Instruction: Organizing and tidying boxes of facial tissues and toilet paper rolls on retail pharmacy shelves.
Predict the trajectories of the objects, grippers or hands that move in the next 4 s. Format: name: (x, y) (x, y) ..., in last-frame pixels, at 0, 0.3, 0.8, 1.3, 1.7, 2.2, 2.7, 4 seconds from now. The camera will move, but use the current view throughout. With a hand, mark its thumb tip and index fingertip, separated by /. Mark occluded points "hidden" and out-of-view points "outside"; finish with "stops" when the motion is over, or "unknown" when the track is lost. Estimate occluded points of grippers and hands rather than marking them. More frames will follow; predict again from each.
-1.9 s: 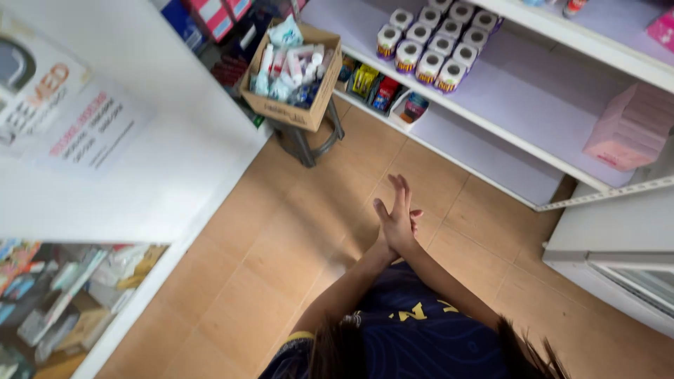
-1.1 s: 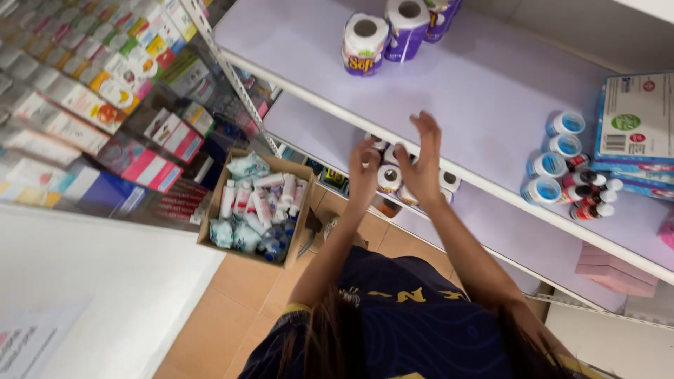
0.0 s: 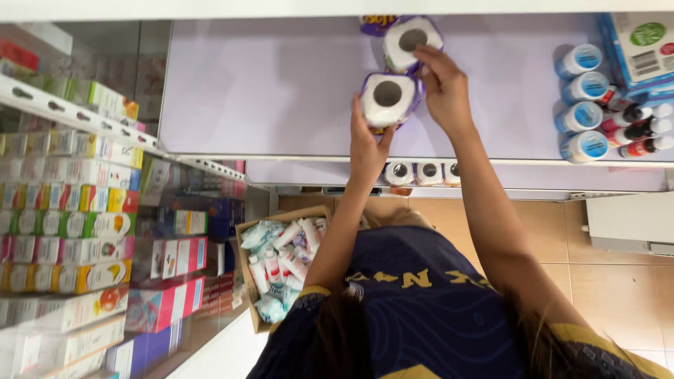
purple-wrapped toilet paper roll: (390, 100) (405, 108) (412, 95) stops
purple-wrapped toilet paper roll: (412, 44) (422, 55) hidden hidden hidden hidden hidden hidden
left hand: (396, 125)/(363, 93) (405, 142)/(367, 108) (484, 206)/(468, 172) (487, 253)/(476, 240) (433, 250)/(425, 233) (423, 248)/(425, 245) (402, 248)/(404, 237) (445, 259)/(385, 235)
right hand: (428, 69)/(417, 52) (444, 93)/(445, 70) (498, 187)/(481, 153) (454, 243)/(439, 262) (413, 243)/(404, 267) (409, 236)/(391, 263) (395, 245)/(369, 241) (537, 225)/(509, 179)

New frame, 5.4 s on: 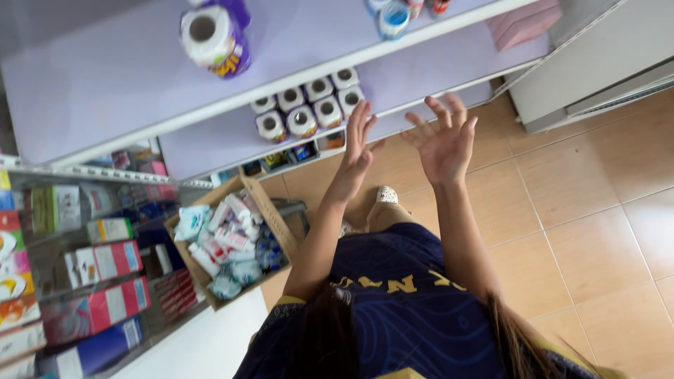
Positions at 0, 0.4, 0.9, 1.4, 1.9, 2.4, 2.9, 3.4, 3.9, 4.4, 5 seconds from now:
blue Cleene facial tissue box: hidden hidden outside outside (456, 45) (340, 76) (297, 71) (295, 48) (294, 31) stops
blue Cleene facial tissue box: hidden hidden outside outside outside (360, 12) (315, 34) (321, 29) (326, 23) stops
left hand: (365, 152)/(360, 103) (433, 100)/(413, 55) (481, 76)/(458, 37) (494, 72)/(486, 37) (392, 72)/(346, 48) (326, 109)/(299, 88) (303, 103)/(287, 86) (335, 101)/(293, 69) (373, 102)/(340, 68) (488, 74)/(486, 43) (502, 62)/(499, 40)
right hand: (477, 109)/(449, 94) (498, 46)/(510, 27) outside outside (523, 83)/(515, 42) (383, 134)/(424, 71) (328, 138)/(349, 83) (335, 122)/(376, 72) (413, 90)/(435, 57) (552, 41)/(611, 2) outside

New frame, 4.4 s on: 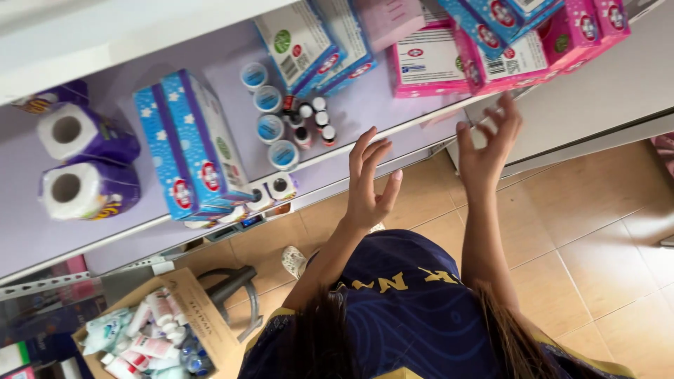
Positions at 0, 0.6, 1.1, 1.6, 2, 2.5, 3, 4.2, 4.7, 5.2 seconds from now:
blue Cleene facial tissue box: (205, 142) (205, 142) (205, 142) (205, 142) (205, 142) (205, 142) (205, 142) (205, 142) (135, 178) (206, 230)
blue Cleene facial tissue box: (518, 13) outside (557, 74) (423, 200) (368, 202) (350, 180) (340, 152) (322, 175) stops
left hand: (397, 171)/(389, 144) (413, 153)/(406, 135) (410, 164)/(400, 144) (374, 209)/(353, 191) (334, 207)/(319, 210) (316, 189)/(306, 187) (316, 169)/(302, 163) (224, 181)/(204, 178) (207, 201)/(138, 223) (220, 217)/(176, 216)
right hand: (461, 126)/(503, 95) (531, 36)/outside (640, 118)/(573, 89) (492, 191)/(467, 184) (415, 182)/(411, 176) (379, 164)/(378, 163) (367, 138)/(365, 135) (295, 145)/(286, 138) (153, 193)/(127, 164) unknown

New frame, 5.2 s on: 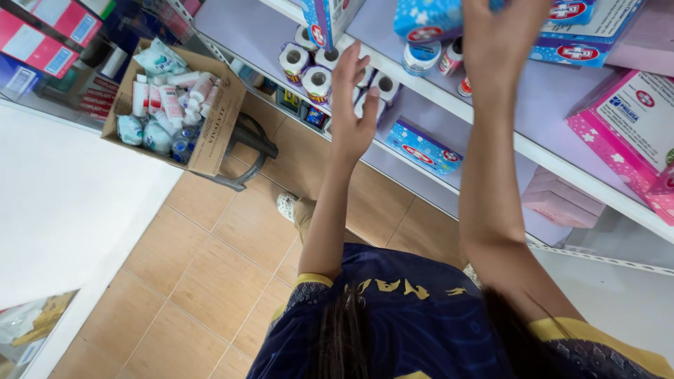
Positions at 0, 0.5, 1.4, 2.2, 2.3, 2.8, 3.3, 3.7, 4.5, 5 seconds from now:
blue Cleene facial tissue box: (371, 104) (367, 172) (436, 158) (442, 164) stops
left hand: (374, 90)/(353, 48) (315, 158)/(333, 147) (408, 149)/(399, 143) (433, 189)/(434, 192) (450, 192)/(458, 200) (543, 216)/(540, 240) (541, 222)/(525, 247) (542, 234)/(523, 255) (403, 160)/(410, 154) (298, 68)/(304, 51)

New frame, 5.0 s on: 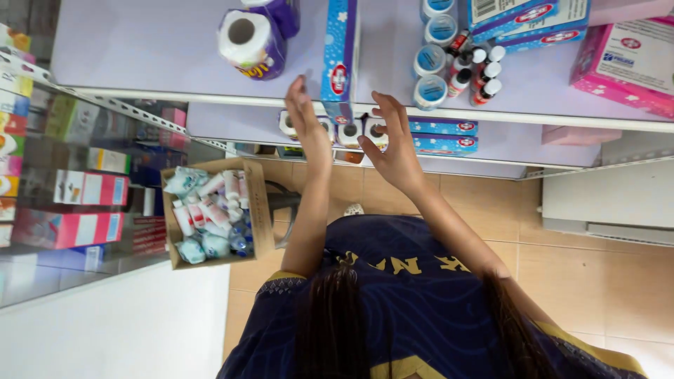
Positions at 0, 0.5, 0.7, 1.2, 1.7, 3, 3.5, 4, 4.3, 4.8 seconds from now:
blue Cleene facial tissue box: (340, 55) (368, 51) (402, 78) (468, 185) (485, 192) (477, 146) (493, 118) stops
blue Cleene facial tissue box: (508, 15) (508, 15) (508, 15) (508, 15) (508, 15) (508, 15) (508, 15) (508, 15) outside outside
left hand: (301, 96)/(299, 78) (321, 95)/(329, 79) (317, 95)/(323, 78) (409, 182)/(398, 180) (421, 191)/(414, 188) (418, 145)/(410, 143) (452, 167)/(459, 168) outside outside outside
right hand: (361, 140)/(372, 95) (383, 109)/(409, 67) (438, 151)/(471, 108) (508, 211)/(516, 177) (514, 206)/(528, 180) (496, 165)/(512, 149) (487, 169)/(482, 165) (588, 25)/outside outside outside

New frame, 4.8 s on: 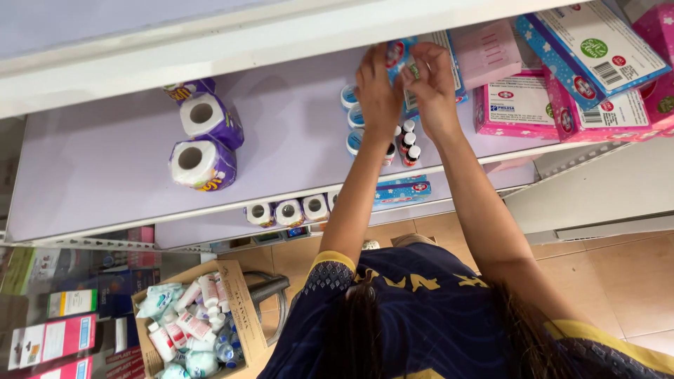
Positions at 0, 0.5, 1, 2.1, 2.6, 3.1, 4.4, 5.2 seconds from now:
blue Cleene facial tissue box: (398, 58) (358, 122) (480, 215) (437, 241) (442, 232) (444, 227) (469, 259) (469, 259)
blue Cleene facial tissue box: (448, 68) (448, 68) hidden hidden hidden hidden (454, 91) (604, 205)
left hand: (406, 85)/(385, 44) (341, 167)/(296, 148) (449, 266)/(421, 230) (396, 232)/(386, 226) (392, 221)/(376, 220) (407, 224)/(389, 208) (487, 161)/(484, 142) (580, 245)/(592, 225)
right hand: (411, 86)/(419, 52) (457, 142)/(456, 129) (486, 241)/(497, 198) (465, 234)/(472, 218) (469, 226)/(474, 213) (472, 216)/(473, 204) (474, 122)/(509, 94) (591, 259)/(653, 231)

